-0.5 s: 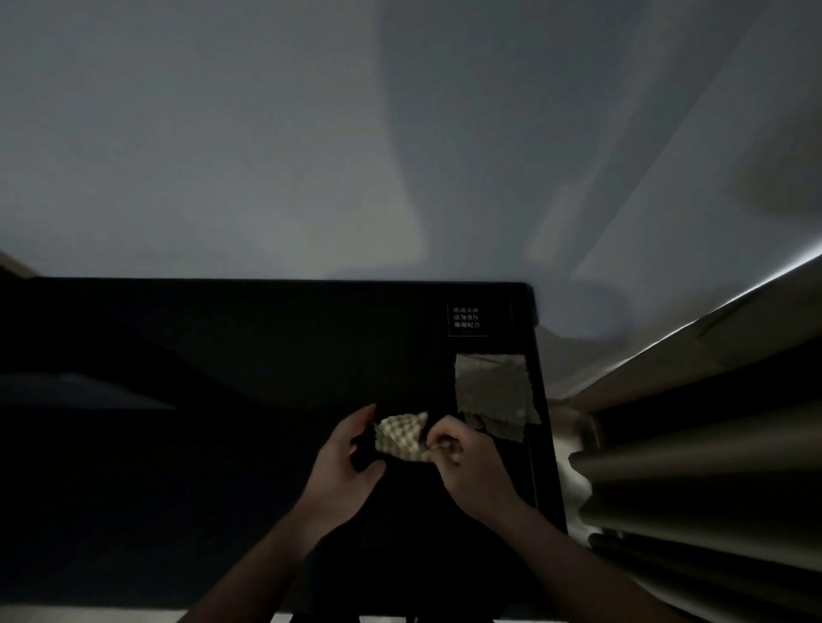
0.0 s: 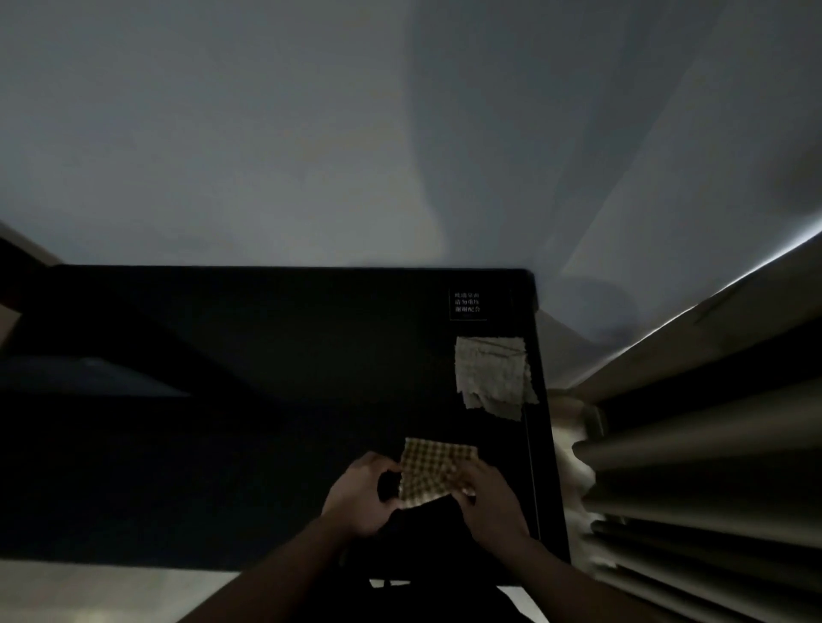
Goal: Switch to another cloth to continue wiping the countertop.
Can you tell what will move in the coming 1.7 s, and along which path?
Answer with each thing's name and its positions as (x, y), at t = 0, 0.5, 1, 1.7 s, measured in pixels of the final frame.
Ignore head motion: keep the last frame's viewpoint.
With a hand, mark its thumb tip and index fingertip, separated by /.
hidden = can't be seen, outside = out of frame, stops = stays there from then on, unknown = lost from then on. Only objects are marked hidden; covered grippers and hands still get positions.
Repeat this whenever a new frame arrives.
yellow checkered cloth: (432, 470) (433, 476) (442, 465) (468, 378)
left hand: (400, 502)/(405, 480) (417, 517)/(413, 471) (419, 450)/(413, 441) (438, 368)/(432, 363)
right hand: (455, 493)/(450, 477) (443, 489)/(447, 482) (468, 456)/(478, 447) (486, 382)/(498, 370)

